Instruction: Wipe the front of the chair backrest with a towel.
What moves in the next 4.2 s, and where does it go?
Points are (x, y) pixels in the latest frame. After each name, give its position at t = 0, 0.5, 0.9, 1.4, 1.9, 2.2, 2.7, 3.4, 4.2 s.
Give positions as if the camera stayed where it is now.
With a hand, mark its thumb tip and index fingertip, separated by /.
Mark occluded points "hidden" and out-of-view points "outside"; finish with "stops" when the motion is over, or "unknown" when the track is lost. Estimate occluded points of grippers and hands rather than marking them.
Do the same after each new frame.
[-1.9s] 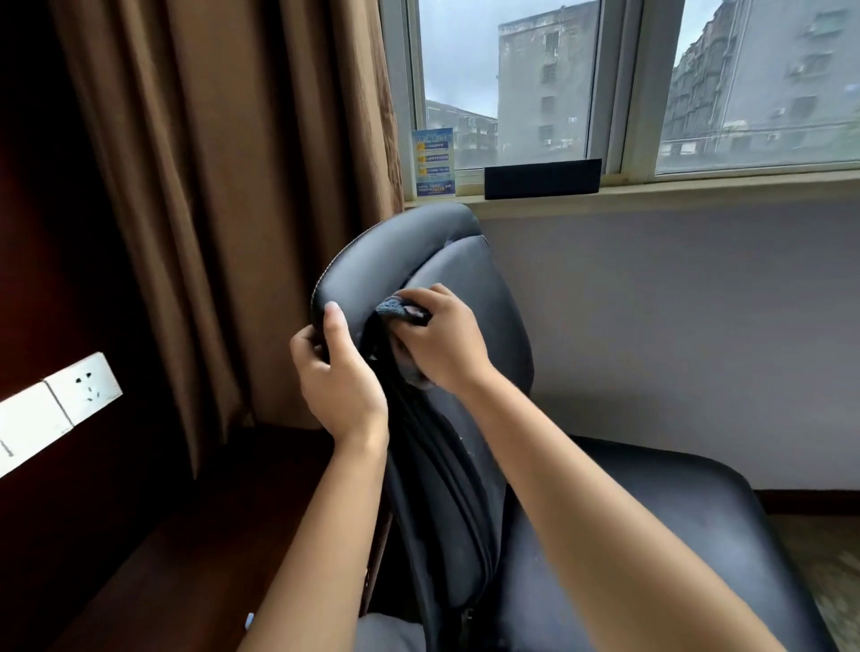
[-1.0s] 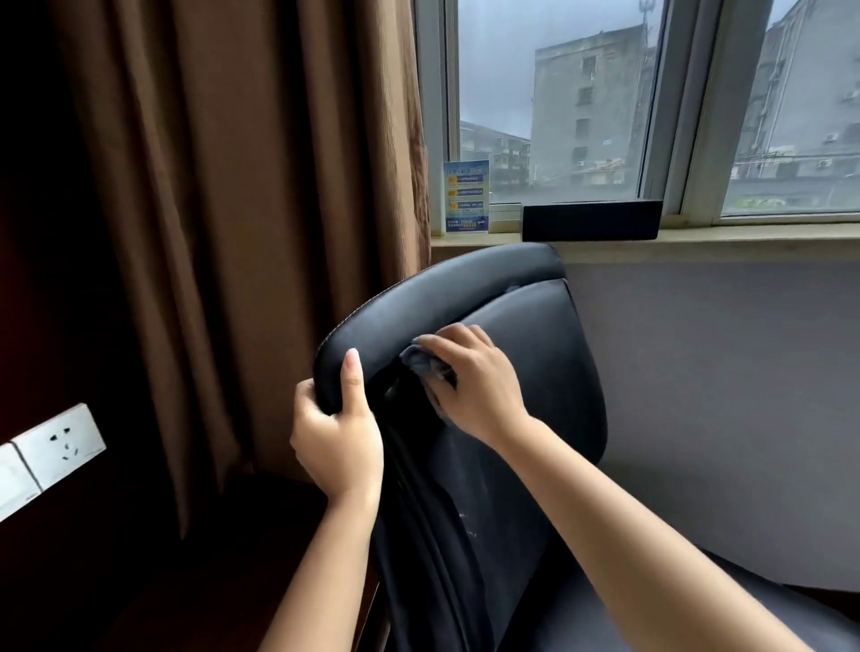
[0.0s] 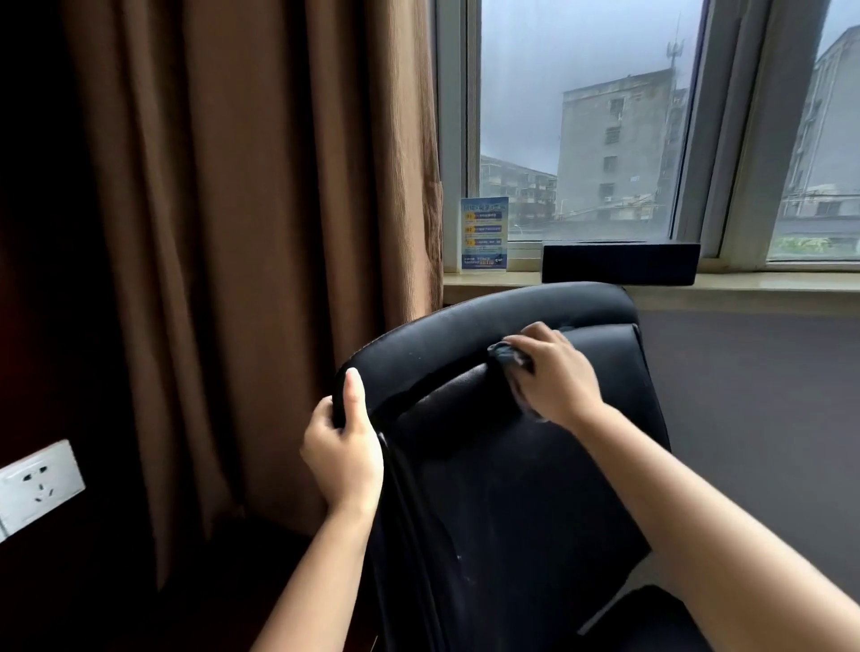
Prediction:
blue-purple towel: (511, 363) (480, 381) (546, 362) (606, 340) (635, 339) (651, 338) (697, 340) outside outside
black leather office chair: (517, 531) (530, 525) (527, 508) (541, 475) (559, 475) (562, 470) (592, 473) (736, 507) outside
left hand: (348, 371)/(352, 430) (429, 374)/(417, 320) (473, 352)/(462, 304) (503, 320)/(491, 297) (524, 318)/(506, 295) (553, 310)/(528, 280) (629, 363)/(622, 331) (781, 369)/(761, 320) outside
right hand: (508, 354)/(501, 336) (475, 392)/(466, 363) (539, 354)/(535, 330) (606, 328)/(600, 307) (637, 329)/(630, 308) (652, 328)/(644, 309) (697, 329)/(690, 317) outside outside

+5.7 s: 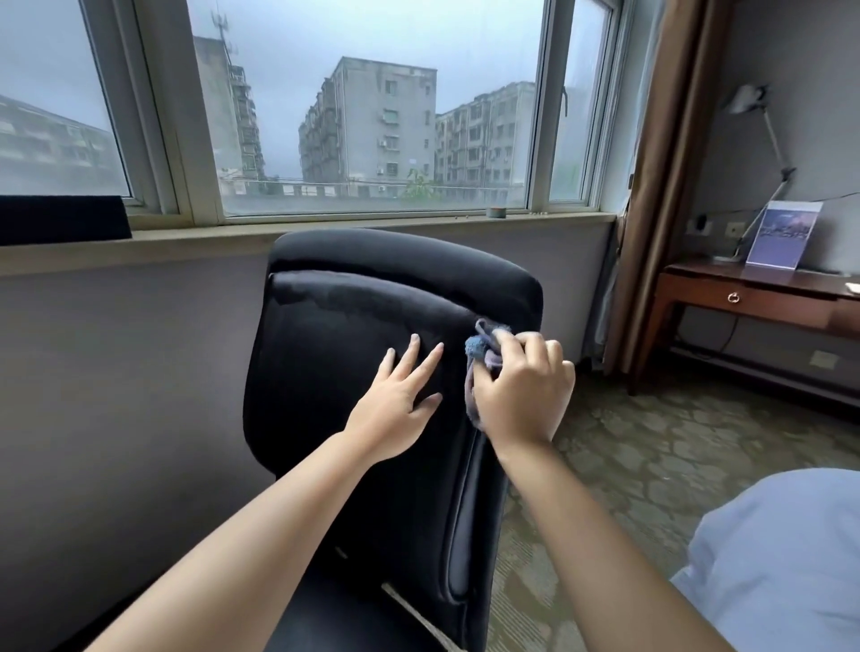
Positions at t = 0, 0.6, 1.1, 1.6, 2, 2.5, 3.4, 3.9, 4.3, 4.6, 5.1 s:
blue-purple towel: (482, 360) (476, 382) (446, 490) (435, 576) (449, 582) (425, 588) (437, 584) (424, 586) (431, 589) (445, 601) (460, 622)
black leather office chair: (376, 464) (335, 455) stops
left hand: (440, 392)/(443, 338) (427, 395)/(429, 342) (418, 442)/(423, 392) (411, 455)/(415, 407) (413, 461)/(407, 416) (425, 480)/(406, 427) (436, 494)/(406, 425) (437, 501)/(407, 428) (437, 504)/(408, 427) (440, 510)/(410, 430) (438, 502)/(407, 427)
right hand: (482, 365)/(496, 343) (478, 378)/(494, 376) (462, 486)/(463, 471) (442, 605)/(433, 567) (457, 593)/(450, 575) (441, 564)/(443, 564) (446, 568)/(444, 551) (419, 619)/(422, 572) (425, 587)/(427, 581) (442, 600)/(444, 608) (475, 612)/(471, 608)

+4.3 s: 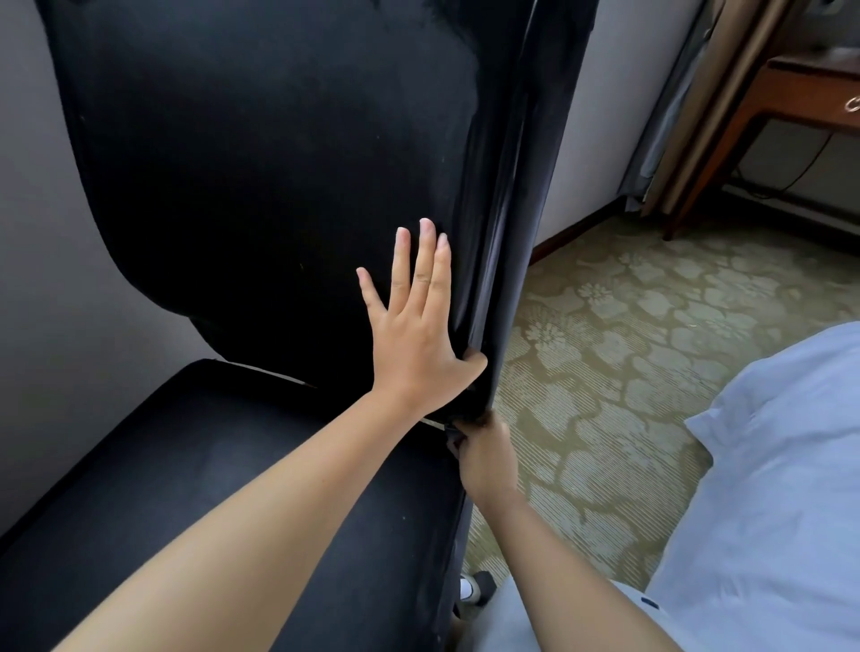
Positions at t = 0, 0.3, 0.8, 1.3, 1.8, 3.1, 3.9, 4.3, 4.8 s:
blue-purple towel: (457, 436) (474, 450) (491, 470) (477, 439) (441, 481) (477, 467) (460, 517) (463, 532) (439, 582)
left hand: (478, 347)/(438, 233) (483, 354)/(443, 238) (478, 345)/(437, 234) (476, 344)/(441, 235) (487, 353)/(446, 244) (486, 360)/(452, 252) (476, 363)/(446, 260) (482, 369)/(450, 265) (482, 373)/(455, 264)
right hand: (450, 434)/(451, 427) (471, 449)/(473, 456) (509, 460)/(505, 458) (497, 453)/(478, 431) (453, 486)/(435, 494) (486, 451)/(484, 457) (460, 513)/(459, 495) (471, 522)/(477, 490) (447, 579)/(444, 543)

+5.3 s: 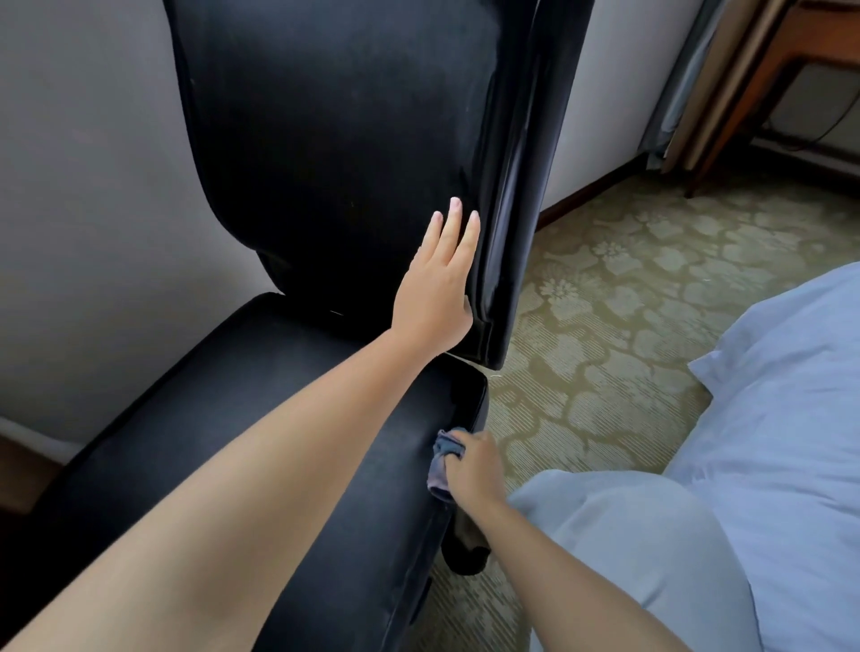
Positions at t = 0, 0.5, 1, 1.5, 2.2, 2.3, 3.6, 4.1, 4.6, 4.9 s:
blue-purple towel: (445, 461) (455, 426) (446, 471) (445, 443) (413, 554) (407, 564) outside outside outside (330, 602)
left hand: (451, 291)/(470, 210) (403, 481)/(414, 401) (404, 497)/(416, 403) (393, 548)/(407, 444) (362, 580)/(376, 524) (353, 585)/(369, 533) (328, 634)/(351, 572) (321, 633)/(348, 573) (312, 637)/(341, 576) (293, 612)/(311, 583)
right hand: (449, 453)/(440, 435) (460, 420)/(459, 399) (450, 470)/(441, 448) (450, 436)/(445, 415) (425, 550)/(417, 513) (418, 562)/(413, 523) outside outside outside (330, 595)/(309, 593)

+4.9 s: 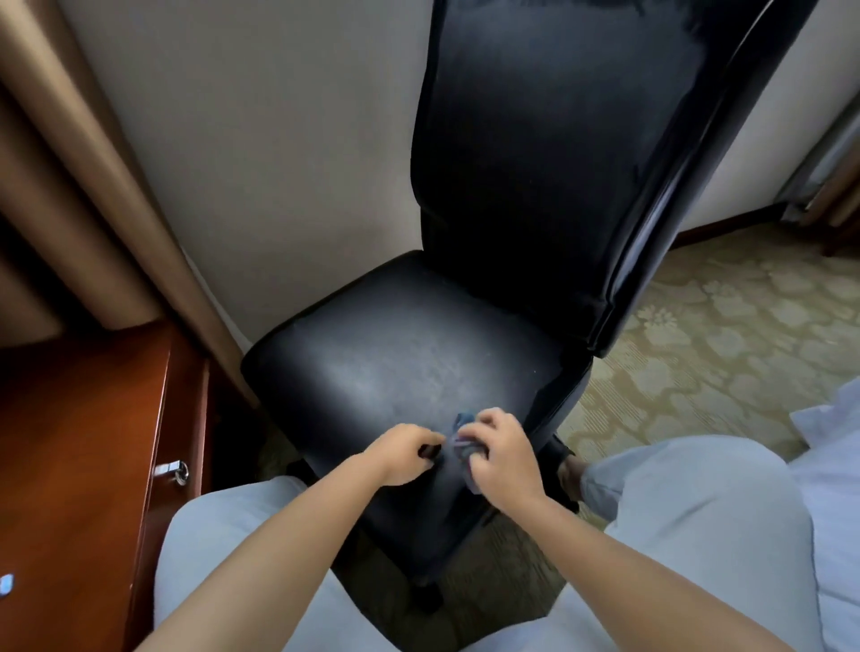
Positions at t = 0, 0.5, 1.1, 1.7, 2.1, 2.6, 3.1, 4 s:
blue-purple towel: (468, 448) (439, 396) (422, 397) (420, 385) (421, 365) (425, 357) (417, 344) (414, 351)
left hand: (430, 457)/(441, 446) (427, 431)/(440, 386) (388, 380)/(401, 378) (400, 329)/(414, 336) (409, 344)/(420, 339) (396, 368)/(415, 358) (394, 349)/(396, 342) (389, 398)/(397, 397)
right hand: (469, 442)/(454, 438) (456, 386)/(456, 375) (470, 382)/(460, 381) (432, 383)/(439, 380) (466, 348)/(445, 348) (462, 331)/(440, 317) (446, 327)/(434, 319) (453, 360)/(434, 346)

